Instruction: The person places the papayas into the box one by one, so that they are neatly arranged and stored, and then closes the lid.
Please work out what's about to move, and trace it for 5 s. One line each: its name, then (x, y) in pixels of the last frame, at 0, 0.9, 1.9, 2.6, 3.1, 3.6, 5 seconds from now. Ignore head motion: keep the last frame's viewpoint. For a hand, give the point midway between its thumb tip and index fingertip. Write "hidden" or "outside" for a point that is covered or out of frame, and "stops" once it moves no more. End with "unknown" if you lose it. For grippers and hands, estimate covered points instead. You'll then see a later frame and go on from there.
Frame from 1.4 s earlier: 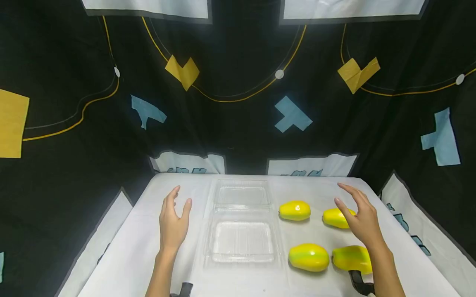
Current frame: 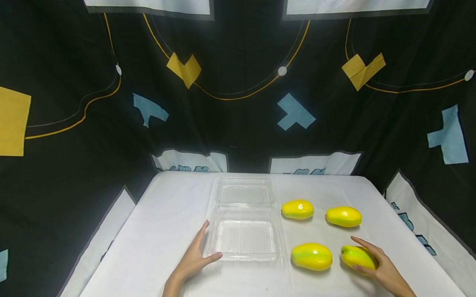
yellow-green papaya: (358, 259) (359, 260) (319, 224) (257, 201) (231, 205) (227, 215) (229, 219)
right hand: (343, 248) (344, 247) (311, 212) (250, 195) (223, 200) (219, 209) (219, 212)

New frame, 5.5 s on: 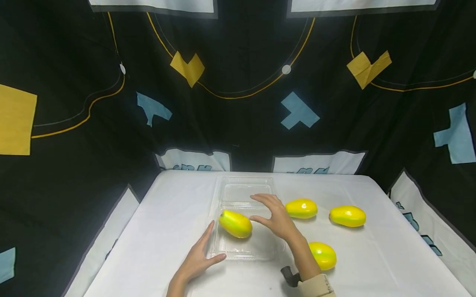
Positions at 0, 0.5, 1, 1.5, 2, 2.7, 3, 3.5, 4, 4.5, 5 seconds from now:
yellow-green papaya: (320, 256) (320, 256) (320, 256) (312, 254) (312, 252) (306, 229) (283, 219) (243, 224) (233, 232) (232, 236) (232, 237)
right hand: (245, 206) (293, 218) (299, 242) (298, 251) (302, 249) (297, 225) (276, 217) (235, 223) (225, 231) (223, 233) (223, 234)

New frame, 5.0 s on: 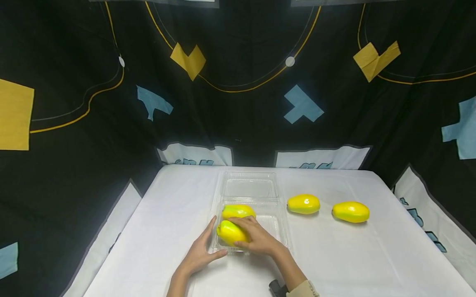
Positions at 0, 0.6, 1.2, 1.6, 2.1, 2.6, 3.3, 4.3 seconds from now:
yellow-green papaya: (351, 212) (351, 212) (351, 212) (351, 212) (348, 212) (349, 211) (341, 213) (274, 199)
right hand: (225, 230) (234, 227) (305, 201) (332, 200) (334, 208) (341, 209) (331, 206) (265, 197)

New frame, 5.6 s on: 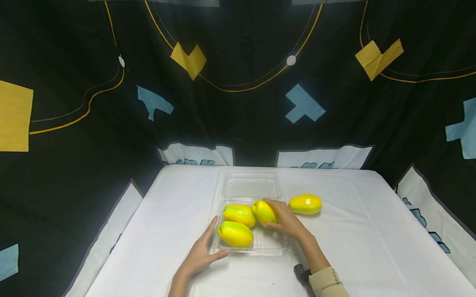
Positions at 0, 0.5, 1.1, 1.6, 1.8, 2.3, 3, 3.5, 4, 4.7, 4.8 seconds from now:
yellow-green papaya: (306, 204) (306, 204) (306, 204) (303, 205) (302, 204) (304, 204) (303, 206) (279, 216) (267, 229) (265, 233) (266, 234)
right hand: (257, 211) (258, 210) (286, 194) (291, 198) (291, 200) (296, 202) (294, 206) (271, 216) (260, 229) stops

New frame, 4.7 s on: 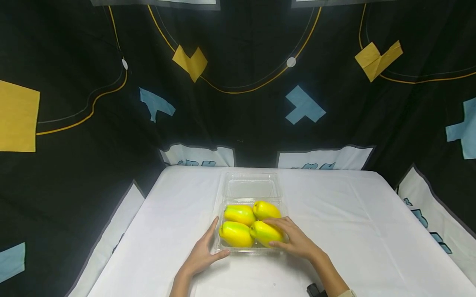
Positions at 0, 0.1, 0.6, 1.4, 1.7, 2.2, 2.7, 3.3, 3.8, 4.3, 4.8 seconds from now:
clear plastic box with hinged lid: (253, 210) (253, 210) (253, 210) (253, 210) (253, 210) (253, 210) (253, 204) (253, 203) (255, 207) (254, 219) (252, 222)
right hand: (260, 231) (260, 231) (261, 230) (279, 168) (275, 169) (273, 185) (278, 173) (280, 154) (284, 158) (287, 189) (284, 220)

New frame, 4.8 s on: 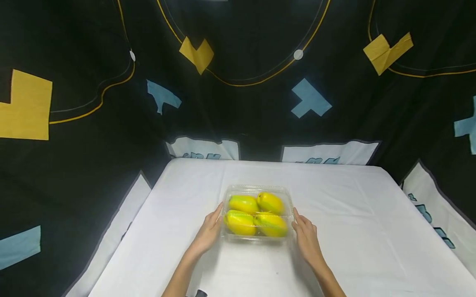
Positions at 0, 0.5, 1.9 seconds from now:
left hand: (216, 207) (217, 217) (217, 221)
right hand: (288, 213) (287, 220) (287, 222)

